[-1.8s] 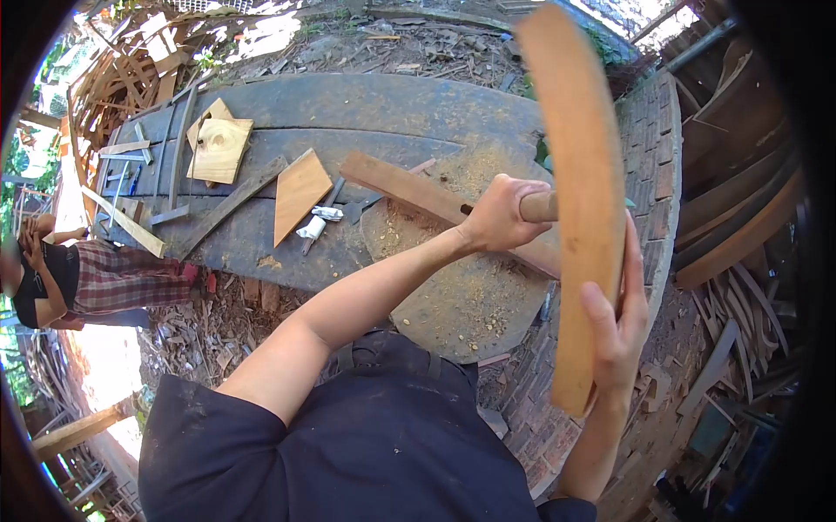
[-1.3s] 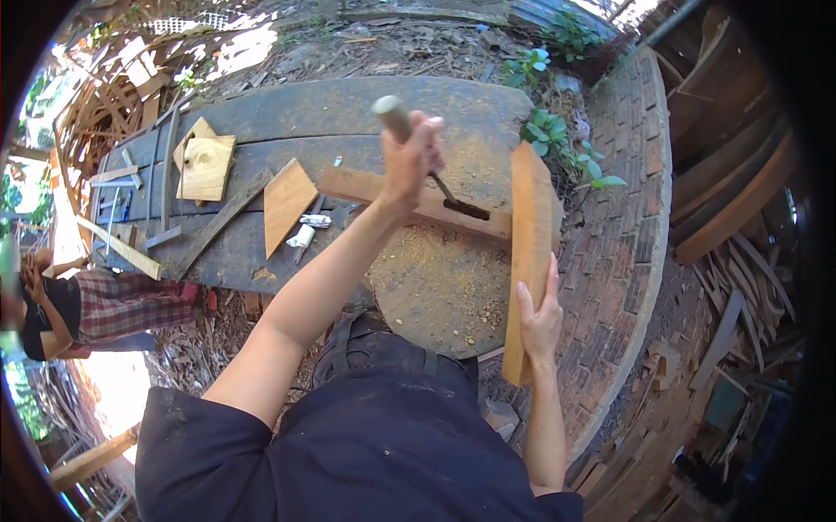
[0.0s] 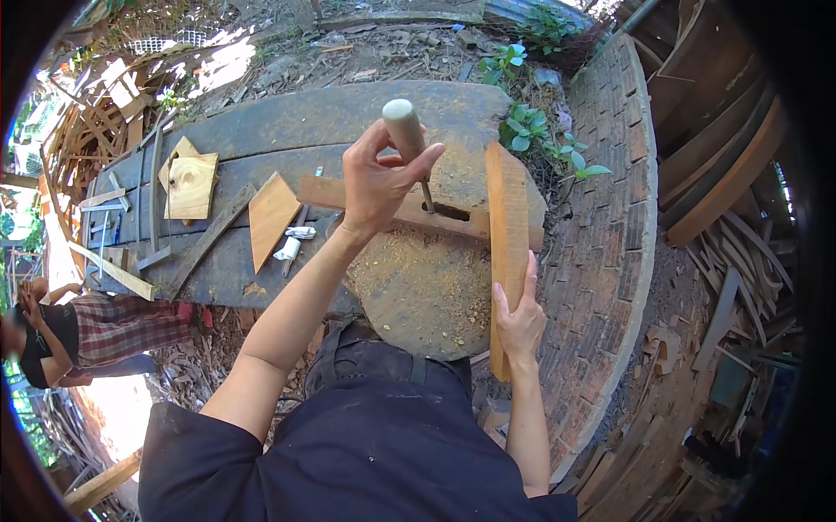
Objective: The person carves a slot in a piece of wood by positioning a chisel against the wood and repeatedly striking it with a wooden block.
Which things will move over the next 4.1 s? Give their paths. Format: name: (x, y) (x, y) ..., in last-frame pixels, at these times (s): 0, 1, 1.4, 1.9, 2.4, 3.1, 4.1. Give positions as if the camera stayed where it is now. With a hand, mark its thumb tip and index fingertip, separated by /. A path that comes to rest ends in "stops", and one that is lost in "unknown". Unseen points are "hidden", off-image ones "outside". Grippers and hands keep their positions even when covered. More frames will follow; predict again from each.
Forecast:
chisel with wooden handle: (413, 150) (441, 144) (452, 150) (468, 158) (466, 162) (472, 174) (357, 185)
curved wooden block: (509, 254) (507, 253) (507, 255) (614, 170) (555, 174) (563, 178) (518, 254)
left hand: (435, 145)/(419, 133) (480, 128)/(468, 142) (489, 137)/(472, 150) (504, 149)/(482, 158) (501, 151)/(477, 162) (508, 174)/(495, 162) (302, 133)/(320, 151)
right hand: (500, 286)/(536, 251) (497, 286)/(534, 253) (498, 287)/(535, 253) (596, 275)/(663, 177) (544, 272)/(603, 192) (557, 291)/(599, 185) (515, 275)/(546, 244)

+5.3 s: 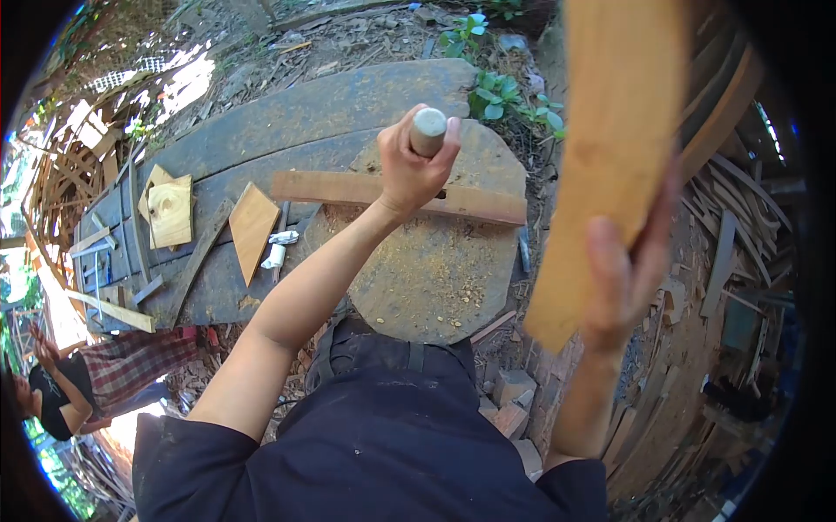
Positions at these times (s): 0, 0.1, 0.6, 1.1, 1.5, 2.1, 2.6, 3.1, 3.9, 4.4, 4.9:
chisel with wooden handle: (426, 141) (430, 142) (434, 145) (384, 114) (318, 140) (399, 142) (453, 222) (428, 154) (365, 150) (324, 167) (397, 195)
curved wooden block: (617, 144) (605, 145) (489, 151) (500, 220) (494, 229) (491, 233) (498, 232) (484, 153) (504, 217) (494, 223) (496, 223)
left hand: (458, 122)/(440, 135) (460, 125)/(443, 137) (476, 139)/(472, 124) (396, 61)/(388, 76) (280, 101)/(282, 118) (426, 112)/(420, 135) (487, 200)/(468, 209) (483, 140)/(472, 132) (356, 103)/(354, 120) (290, 117)/(293, 140) (430, 167)/(419, 185)
right hand: (579, 205)/(630, 130) (632, 230)/(707, 126) (517, 227)/(545, 131) (497, 244)/(533, 206) (490, 254)/(527, 213) (485, 266)/(523, 227) (491, 261)/(526, 222) (523, 255)/(555, 146) (502, 237)/(534, 199) (491, 253)/(526, 212) (493, 252)/(528, 212)

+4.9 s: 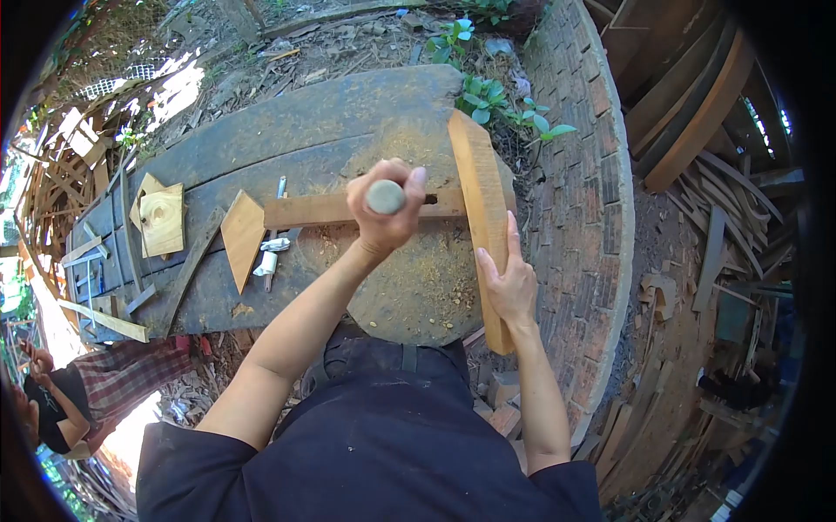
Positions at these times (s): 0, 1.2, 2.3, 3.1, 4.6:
chisel with wooden handle: (388, 198) (382, 133) (475, 213) (369, 154) (370, 136)
curved wooden block: (485, 224) (498, 198) (487, 230) (486, 220) (487, 211)
left hand: (419, 171)/(409, 188) (408, 105)/(400, 118) (516, 222)/(503, 221) (385, 107)/(373, 141) (394, 109)/(382, 127)
right hand: (483, 253)/(516, 213) (498, 221)/(529, 176) (482, 251)/(512, 210) stops

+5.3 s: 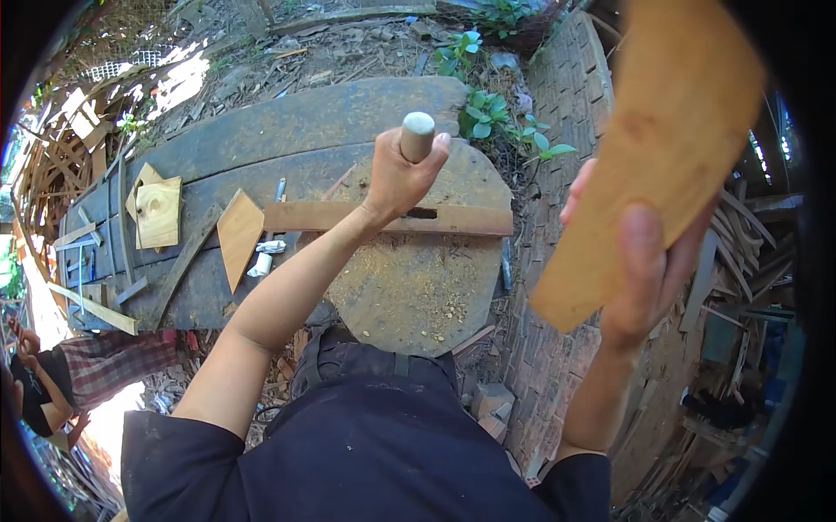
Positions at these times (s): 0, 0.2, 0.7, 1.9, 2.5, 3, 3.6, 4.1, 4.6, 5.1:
chisel with wooden handle: (415, 147) (408, 147) (417, 153) (408, 293) (314, 195) (390, 165) (443, 160) (438, 177) (355, 214) (354, 190)
curved wooden block: (660, 150) (472, 154) (532, 162) (479, 230) (475, 215) (474, 213) (678, 187) (480, 168) (494, 218) (486, 222)
left hand: (447, 140)/(435, 155) (442, 139)/(436, 150) (444, 145)/(430, 158) (449, 295)/(423, 302) (277, 155)/(287, 179) (421, 137)/(407, 157) (479, 151)/(461, 156) (474, 174)/(468, 157) (374, 187)/(372, 204) (336, 145)/(345, 168)
right hand: (617, 204)/(652, 113) (498, 232)/(515, 141) (543, 216)/(576, 98) (477, 251)/(508, 210) (468, 234)/(502, 194) (469, 236)/(502, 197) (715, 206)/(690, 124) (528, 237)/(567, 135) (498, 228)/(514, 197) (489, 235)/(503, 214)

